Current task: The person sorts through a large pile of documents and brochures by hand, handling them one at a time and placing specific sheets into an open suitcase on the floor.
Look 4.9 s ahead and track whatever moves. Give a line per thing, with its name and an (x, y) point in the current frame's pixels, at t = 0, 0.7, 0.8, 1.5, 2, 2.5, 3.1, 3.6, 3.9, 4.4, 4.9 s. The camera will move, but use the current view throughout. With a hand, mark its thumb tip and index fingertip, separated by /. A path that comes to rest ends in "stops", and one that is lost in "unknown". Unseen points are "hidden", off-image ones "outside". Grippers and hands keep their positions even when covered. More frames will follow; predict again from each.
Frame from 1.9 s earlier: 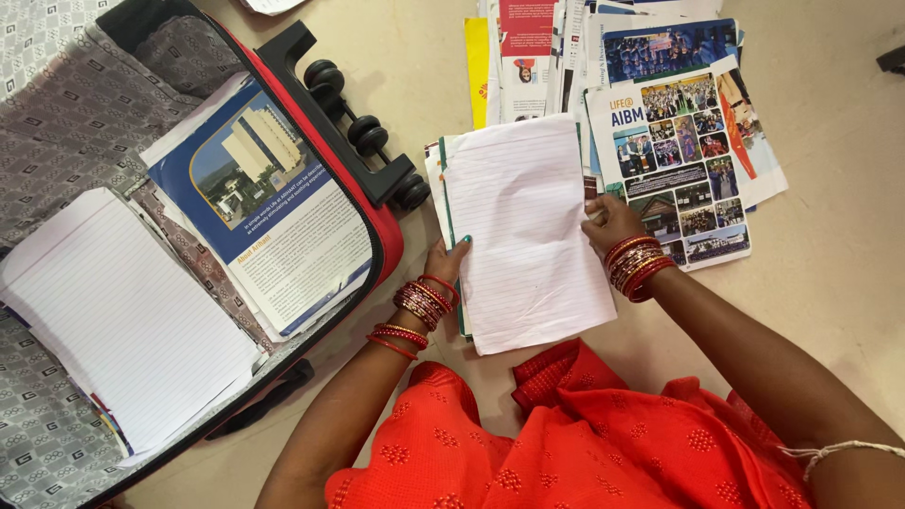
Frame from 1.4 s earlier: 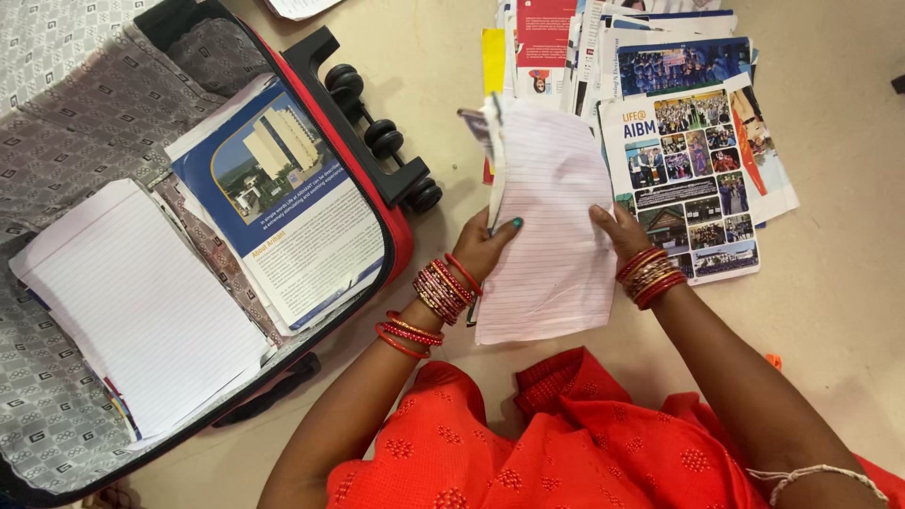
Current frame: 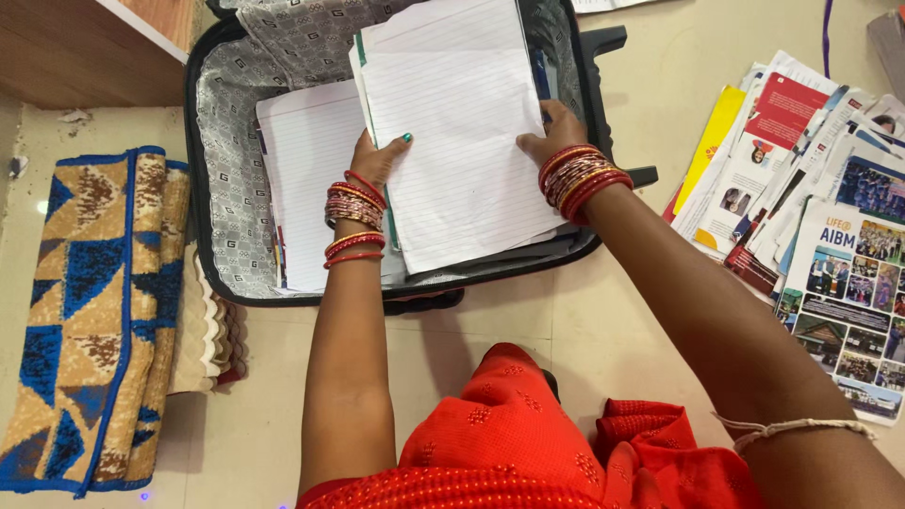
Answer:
paper stack with lined sheet on top: (455, 130) (482, 150) (484, 150) (503, 154) (526, 149) stops
LIFE@AIBM photo collage brochure: (846, 308) (846, 308) (846, 308) (846, 308) (886, 323) (716, 271) (681, 284) (674, 283) (676, 279) (679, 281) (652, 280)
Our Extended Family parade photo sheet: outside outside outside outside outside outside outside outside outside outside (890, 288)
left hand: (410, 139)/(390, 126) (445, 165)/(412, 149) (447, 166)/(414, 153) (491, 175)/(458, 145) (737, 194)/(755, 169) (684, 268)/(686, 270) (637, 272)/(643, 269) (628, 271)/(635, 265) (633, 264)/(640, 262) (630, 267)/(638, 264) (629, 271)/(636, 270)
right hand: (520, 141)/(547, 108) (543, 171)/(555, 142) (541, 158)/(556, 153) (716, 161)/(722, 142) (815, 321)/(833, 293) (692, 268)/(691, 250) outside outside outside outside outside

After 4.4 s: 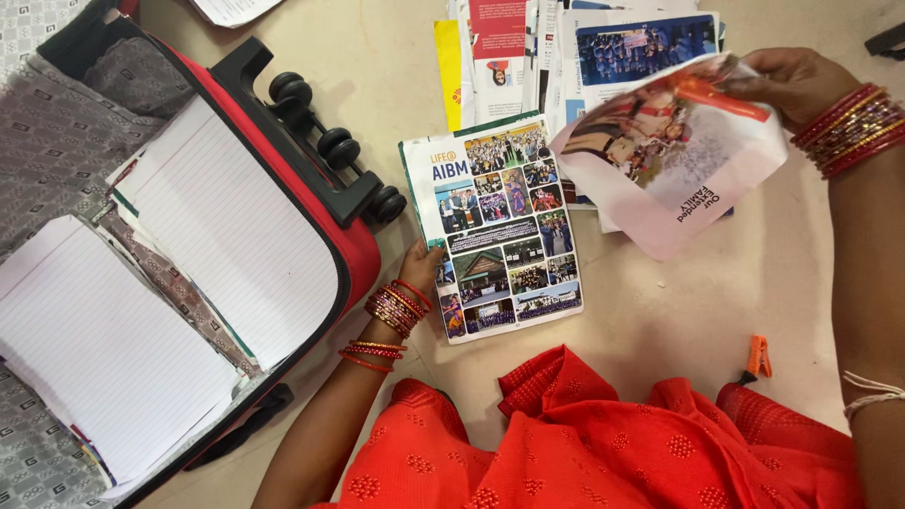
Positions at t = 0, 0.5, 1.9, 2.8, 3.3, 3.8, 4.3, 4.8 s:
LIFE@AIBM photo collage brochure: (492, 229) (470, 242) (489, 235) (493, 237) (493, 242) (492, 242) (505, 249) (488, 254)
Our Extended Family parade photo sheet: (670, 150) (580, 206) (498, 237) (500, 239) (484, 246) (474, 256) (514, 255) (490, 258)
blue and white MBA Employability sheet: (646, 68) (646, 68) (661, 121) (629, 107) (548, 180) (530, 181) (584, 116) (606, 140)
right hand: (731, 86)/(723, 89) (625, 126)/(613, 124) (598, 182)/(613, 138) (698, 34)/(698, 6) (637, 157)/(623, 134) (581, 151)/(581, 138) (663, 112)/(651, 118) (658, 159)/(662, 145)

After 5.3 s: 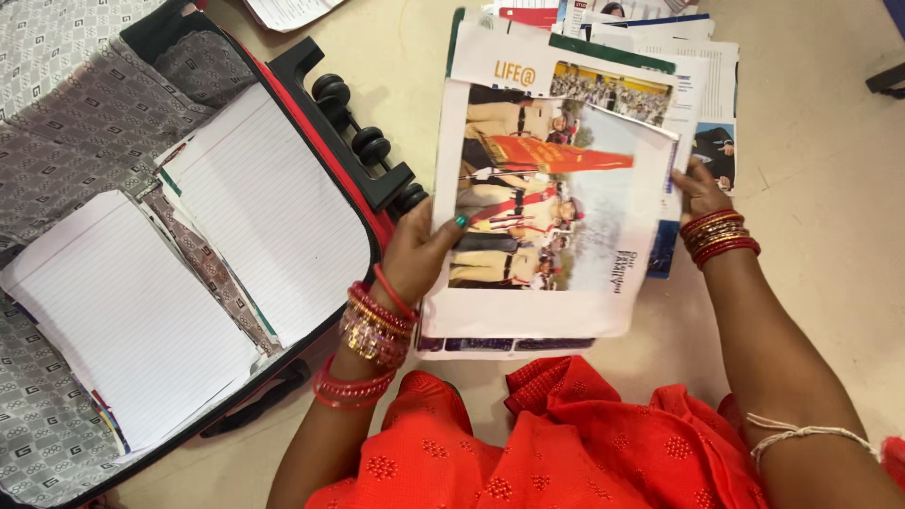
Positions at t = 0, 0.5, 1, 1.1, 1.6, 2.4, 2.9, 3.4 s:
LIFE@AIBM photo collage brochure: (537, 191) (521, 238) (526, 218) (534, 203) (546, 200) (101, 169) (178, 260) (147, 311)
Our Extended Family parade photo sheet: (544, 212) (530, 243) (530, 235) (540, 224) (548, 222) (136, 198) (186, 266) (163, 320)
blue and white MBA Employability sheet: (679, 156) (528, 150) (544, 121) (538, 115) (540, 121) (262, 150) (71, 170) (47, 240)
left hand: (460, 222)/(463, 206) (465, 244)/(462, 234) (475, 227)/(455, 216) (479, 228)/(457, 204) (496, 254)/(492, 240) (60, 246)/(50, 243) (119, 292)/(116, 287) (102, 349)/(57, 360)
right hand: (669, 175)/(669, 154) (587, 207)/(589, 204) (584, 216)/(582, 194) (597, 209)/(594, 190) (596, 203)/(596, 197) (205, 165)/(212, 151) (219, 238)/(222, 216) (218, 290)/(212, 268)

